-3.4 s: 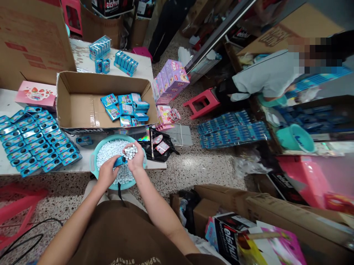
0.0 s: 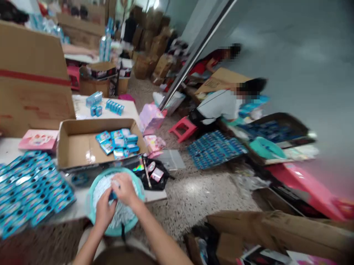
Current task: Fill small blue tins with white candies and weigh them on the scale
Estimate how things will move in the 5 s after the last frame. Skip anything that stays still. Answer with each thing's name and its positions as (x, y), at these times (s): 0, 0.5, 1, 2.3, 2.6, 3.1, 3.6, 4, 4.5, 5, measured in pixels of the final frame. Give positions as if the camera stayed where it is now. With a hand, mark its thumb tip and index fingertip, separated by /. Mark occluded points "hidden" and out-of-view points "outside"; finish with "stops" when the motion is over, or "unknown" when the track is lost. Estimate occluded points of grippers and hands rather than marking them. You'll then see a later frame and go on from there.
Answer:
small blue tin: (113, 196) hidden hidden (116, 201) (115, 201) (116, 199) (118, 198) (119, 196) (115, 199) (57, 234)
right hand: (109, 186)/(106, 186) (130, 190)/(129, 184) unknown

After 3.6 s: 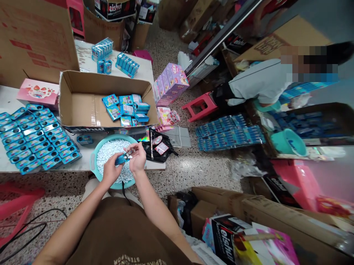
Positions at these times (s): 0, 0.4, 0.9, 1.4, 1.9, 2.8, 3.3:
small blue tin: (121, 159) (123, 158) (119, 160) (65, 178) (91, 166) (120, 162) (121, 161)
left hand: (122, 163)/(122, 154) (122, 163)/(124, 154) (119, 164)/(119, 155) (70, 182)/(59, 181) (89, 171)/(87, 163) (120, 166)/(122, 156) (122, 164)/(123, 155)
right hand: (140, 142)/(132, 148) (140, 142)/(132, 148) (141, 141)/(136, 148) (127, 160)/(127, 161) (119, 157)/(122, 161) (137, 143)/(131, 150) (141, 140)/(133, 150)

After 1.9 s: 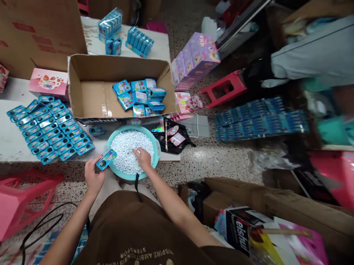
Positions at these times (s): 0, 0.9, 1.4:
small blue tin: (106, 160) (136, 156) (138, 155)
left hand: (105, 165)/(102, 157) (136, 160)/(138, 150) (138, 158)/(140, 148)
right hand: (134, 149)/(137, 153) (157, 136)/(150, 145) (164, 133)/(153, 144)

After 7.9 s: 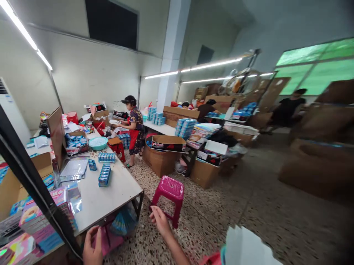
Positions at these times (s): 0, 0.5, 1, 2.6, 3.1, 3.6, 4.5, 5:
white digital kitchen scale: (114, 141) (114, 141) (126, 148) hidden hidden outside outside (8, 151)
right hand: (154, 207)/(152, 209) (128, 146)/(125, 151) (129, 147)/(130, 149) unknown

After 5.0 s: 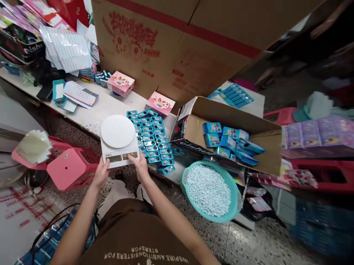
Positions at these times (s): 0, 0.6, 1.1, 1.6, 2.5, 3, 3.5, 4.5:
small blue tin: (213, 140) (213, 140) (213, 140) (213, 140) (213, 140) (213, 140) (222, 130) (220, 183)
white digital kitchen scale: (119, 140) (111, 138) (114, 132) (121, 124) stops
left hand: (108, 158)/(108, 151) (103, 148)/(103, 144) (106, 137)/(107, 136) (107, 127)/(109, 129) (181, 154)/(180, 151) (252, 132)/(240, 131) (258, 134)/(245, 127) (265, 194)/(245, 180)
right hand: (129, 156)/(132, 151) (113, 147)/(119, 146) (126, 152)/(125, 157) (136, 163)/(134, 167) (228, 190)/(224, 189) (234, 176)/(237, 174) (234, 174)/(227, 175) (262, 193)/(258, 193)

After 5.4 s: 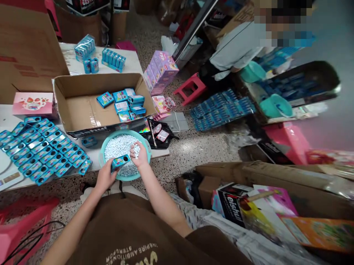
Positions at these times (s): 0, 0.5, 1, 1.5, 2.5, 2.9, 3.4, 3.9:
small blue tin: (121, 161) (124, 160) (123, 158) (125, 158) (126, 155) (129, 160) (104, 162) (111, 161)
left hand: (118, 169)/(115, 159) (122, 167)/(121, 156) (121, 164)/(120, 154) (119, 162)/(123, 153) (125, 161)/(121, 152) (127, 161)/(125, 154) (112, 160)/(104, 158) (117, 159)/(111, 153)
right hand: (136, 142)/(136, 145) (140, 143)/(137, 149) (140, 139)/(134, 146) (140, 138)/(134, 144) (141, 136)/(133, 141) (139, 140)/(132, 146) (127, 144)/(130, 141) (130, 142)/(130, 147)

